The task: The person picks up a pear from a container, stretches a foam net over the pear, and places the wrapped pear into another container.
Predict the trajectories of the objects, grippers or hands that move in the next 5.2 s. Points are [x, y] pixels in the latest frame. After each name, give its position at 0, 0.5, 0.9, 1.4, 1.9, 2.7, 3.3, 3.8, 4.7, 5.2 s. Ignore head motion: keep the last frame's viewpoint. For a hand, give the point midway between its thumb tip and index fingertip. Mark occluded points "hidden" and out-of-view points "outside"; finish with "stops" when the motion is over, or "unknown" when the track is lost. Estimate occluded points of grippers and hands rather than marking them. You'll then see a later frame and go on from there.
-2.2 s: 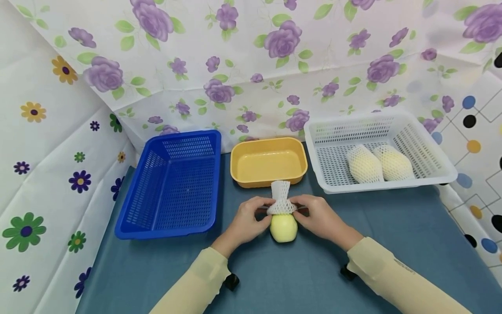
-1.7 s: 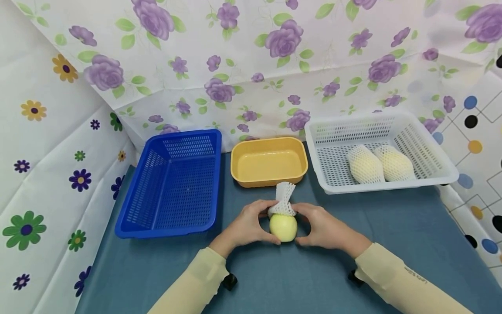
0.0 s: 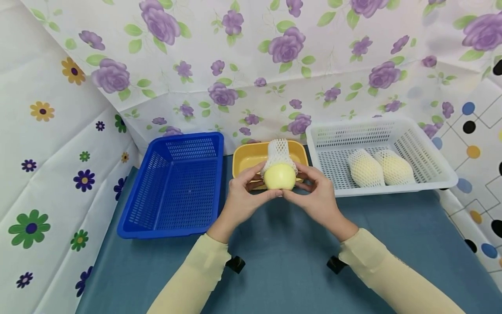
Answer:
yellow pear: [279, 176] [278, 173] [277, 173] [276, 171] [276, 169] [276, 164] stops
left hand: [270, 176] [266, 171] [267, 172] [265, 169] [267, 171] [264, 168] stops
right hand: [285, 177] [284, 172] [282, 173] [283, 170] [282, 171] [281, 166] [283, 168] [280, 168] stops

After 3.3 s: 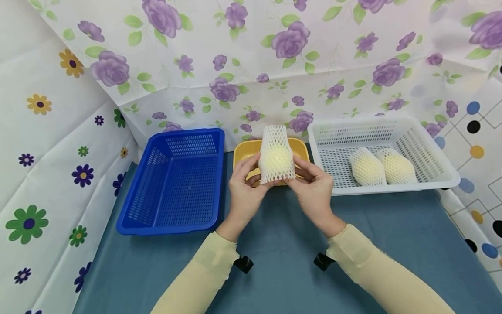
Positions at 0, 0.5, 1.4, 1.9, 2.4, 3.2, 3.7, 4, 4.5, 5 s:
left hand: [265, 165] [265, 166] [266, 164] [265, 163] [268, 165] [267, 165] [263, 163] [262, 164] [267, 162] [262, 153]

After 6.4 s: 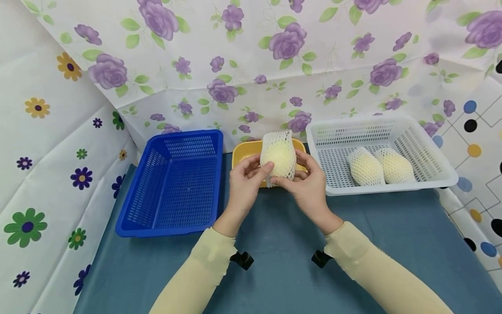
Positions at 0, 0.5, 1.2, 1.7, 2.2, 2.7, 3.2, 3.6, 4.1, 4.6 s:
yellow pear: [278, 158] [273, 159] [275, 161] [278, 163] [288, 160] [324, 142] [352, 135] [354, 138] [353, 149] [343, 156]
white foam net: [278, 158] [272, 159] [274, 162] [277, 164] [286, 161] [323, 142] [352, 135] [354, 138] [353, 149] [342, 156]
left hand: [265, 159] [260, 158] [260, 160] [263, 162] [271, 159] [284, 165] [308, 170] [315, 173] stops
right hand: [280, 163] [277, 162] [276, 161] [276, 162] [285, 160] [319, 143] [347, 137] [349, 138] [349, 149] [340, 157]

